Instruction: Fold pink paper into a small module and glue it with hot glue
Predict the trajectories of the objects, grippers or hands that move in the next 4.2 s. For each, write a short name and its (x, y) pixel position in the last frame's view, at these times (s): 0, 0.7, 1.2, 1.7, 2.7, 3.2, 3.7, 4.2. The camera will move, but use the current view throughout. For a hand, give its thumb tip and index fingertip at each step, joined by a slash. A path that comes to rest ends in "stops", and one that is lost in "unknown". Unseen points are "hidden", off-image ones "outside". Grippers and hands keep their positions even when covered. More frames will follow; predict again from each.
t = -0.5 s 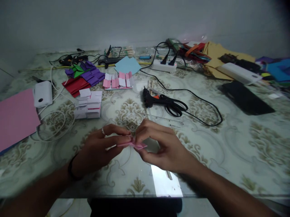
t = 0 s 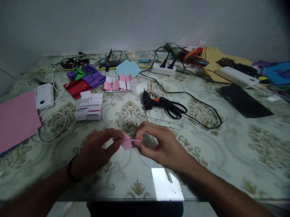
small folded pink paper: (129, 142) (128, 149) (131, 145) (133, 140) (129, 149) (130, 148) (134, 142) (132, 140)
left hand: (120, 139)/(124, 139) (122, 148)/(125, 152) (117, 146)/(122, 148) (122, 145)/(128, 135) (127, 144)/(125, 138) (127, 144)/(126, 148) (123, 144)/(129, 140) (122, 140)/(129, 135)
right hand: (134, 141)/(138, 144) (131, 150)/(130, 152) (138, 145)/(136, 147) (136, 137)/(133, 138) (130, 148)/(128, 141) (130, 148)/(133, 150) (136, 141)/(134, 146) (134, 138)/(131, 138)

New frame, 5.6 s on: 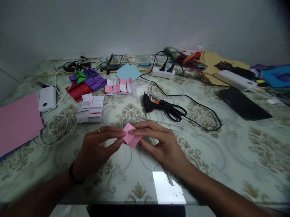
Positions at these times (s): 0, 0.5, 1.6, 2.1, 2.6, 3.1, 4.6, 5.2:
small folded pink paper: (131, 136) (131, 141) (132, 136) (133, 136) (134, 134) (130, 140) (130, 158) (128, 146)
left hand: (122, 138)/(126, 136) (126, 145)/(132, 140) (123, 141)/(119, 144) (119, 138)/(115, 139) (124, 139)/(124, 134) (128, 147)/(129, 144) (128, 156)/(136, 157) (124, 145)/(124, 152)
right hand: (136, 136)/(128, 136) (136, 138)/(129, 140) (132, 141)/(136, 142) (134, 138)/(138, 141) (134, 136)/(139, 139) (134, 144)/(134, 146) (135, 156)/(133, 158) (129, 148)/(133, 149)

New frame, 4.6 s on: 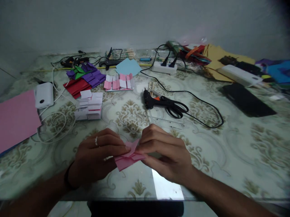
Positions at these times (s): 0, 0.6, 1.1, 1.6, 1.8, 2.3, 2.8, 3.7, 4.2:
small folded pink paper: (129, 156) (128, 144) (129, 140) (130, 134) (128, 137) (131, 140) (130, 133) (129, 144) (127, 150)
left hand: (128, 154)/(136, 156) (124, 142)/(123, 149) (124, 138)/(121, 149) (122, 133)/(120, 151) (120, 134)/(118, 152) (125, 142)/(122, 131) (121, 136)/(125, 139) (123, 144)/(126, 149) (120, 142)/(119, 150)
right hand: (135, 155)/(133, 156) (129, 145)/(132, 147) (129, 140)/(132, 138) (130, 141)/(128, 124) (131, 140)/(126, 126) (132, 134)/(130, 132) (129, 138)/(130, 123) (132, 142)/(131, 146) (136, 139)/(137, 145)

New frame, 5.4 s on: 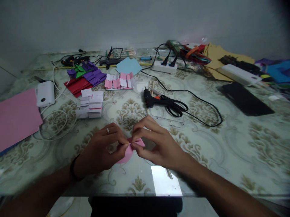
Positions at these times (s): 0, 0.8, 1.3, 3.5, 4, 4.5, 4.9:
small folded pink paper: (129, 150) (131, 150) (137, 139) (128, 139) (128, 140) (132, 129) (130, 140)
left hand: (125, 142)/(125, 149) (122, 145)/(123, 152) (113, 130)/(117, 134) (118, 133)/(127, 137) (117, 134)/(126, 137) (120, 138)/(127, 141) (120, 138)/(128, 142)
right hand: (132, 143)/(133, 144) (134, 145)/(137, 152) (144, 135)/(145, 141) unknown

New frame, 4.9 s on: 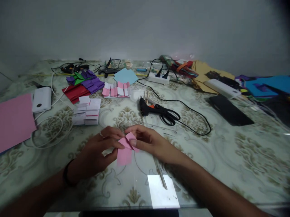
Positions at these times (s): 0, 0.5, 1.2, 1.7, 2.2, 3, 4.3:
small folded pink paper: (126, 148) (128, 155) (125, 145) (125, 138) (125, 136) (128, 137) (125, 137)
left hand: (116, 146)/(124, 150) (120, 149)/(123, 152) (122, 147)/(125, 143) (117, 144)/(123, 140) (113, 143)/(118, 148) (118, 148)/(121, 144) (113, 145)/(120, 145)
right hand: (128, 142)/(125, 134) (125, 150)/(124, 141) (128, 150)/(129, 140) (124, 143)/(129, 137) (125, 143)/(126, 137) (127, 146)/(131, 137) (124, 146)/(128, 141)

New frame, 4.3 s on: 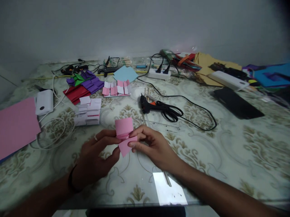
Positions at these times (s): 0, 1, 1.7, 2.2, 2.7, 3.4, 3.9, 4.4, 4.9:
small folded pink paper: (126, 136) (125, 138) (127, 139) (128, 144) (126, 147) (124, 140) (125, 140) (130, 143) (130, 142)
left hand: (114, 144)/(121, 144) (112, 146)/(116, 144) (122, 147)/(124, 147) (122, 148)/(119, 144) (120, 153)/(113, 145) (123, 144)/(119, 129) (123, 146)/(121, 131) (123, 145)/(130, 144) (125, 150)/(129, 138)
right hand: (125, 145)/(129, 139) (126, 147)/(135, 136) (128, 152)/(136, 132) (127, 152)/(129, 130) (126, 155)/(127, 138) (125, 143)/(130, 146) (126, 144)/(132, 150) (126, 143)/(133, 138) (127, 138)/(133, 143)

